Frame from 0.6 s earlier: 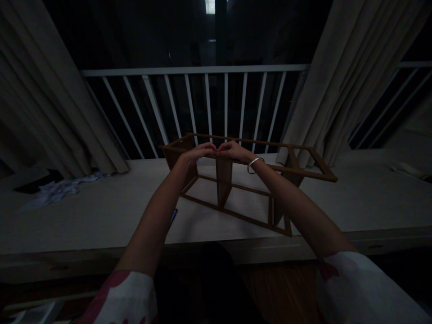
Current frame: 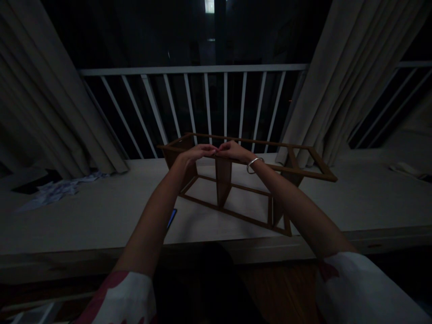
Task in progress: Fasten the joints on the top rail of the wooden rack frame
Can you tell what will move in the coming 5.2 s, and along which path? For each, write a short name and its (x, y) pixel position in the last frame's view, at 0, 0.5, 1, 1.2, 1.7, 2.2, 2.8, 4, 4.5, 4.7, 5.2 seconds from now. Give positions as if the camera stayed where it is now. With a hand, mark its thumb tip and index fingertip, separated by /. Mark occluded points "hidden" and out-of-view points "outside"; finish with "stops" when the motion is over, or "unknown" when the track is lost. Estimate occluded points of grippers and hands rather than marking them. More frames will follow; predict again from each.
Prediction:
right hand: (219, 155)/(219, 155) (219, 155)/(219, 155) (221, 151)/(218, 153) (219, 147)/(218, 151) (218, 152)/(218, 152) (218, 149)/(220, 151) (218, 146)/(223, 151) (221, 144)/(231, 152) (218, 146)/(225, 153) (218, 148)/(223, 153) (217, 150)/(222, 153)

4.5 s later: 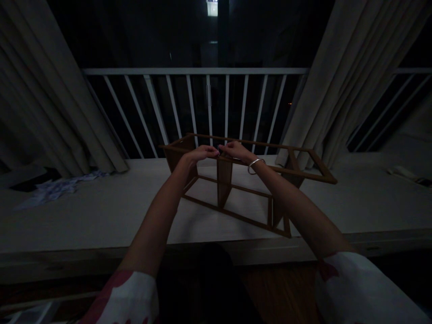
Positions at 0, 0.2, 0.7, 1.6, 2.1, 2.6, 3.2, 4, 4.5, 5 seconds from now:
left hand: (218, 154)/(219, 155) (218, 154)/(219, 155) (218, 156)/(219, 154) (215, 147)/(215, 145) (214, 148)/(214, 148) (215, 150)/(213, 152) (216, 150)/(214, 152) (216, 151)/(217, 154) (218, 152)/(218, 153) (218, 152)/(219, 152)

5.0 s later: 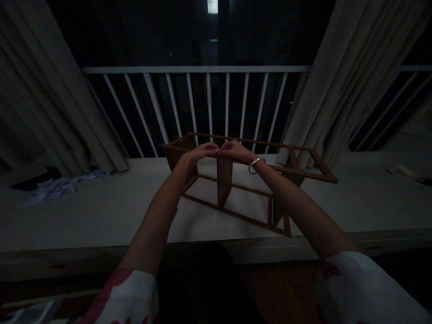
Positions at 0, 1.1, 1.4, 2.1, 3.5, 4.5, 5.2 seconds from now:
right hand: (221, 153)/(222, 154) (221, 146)/(221, 150) (219, 150)/(219, 148) (220, 150)/(219, 149) (222, 145)/(227, 146) (221, 151)/(218, 150) (220, 152)/(216, 150)

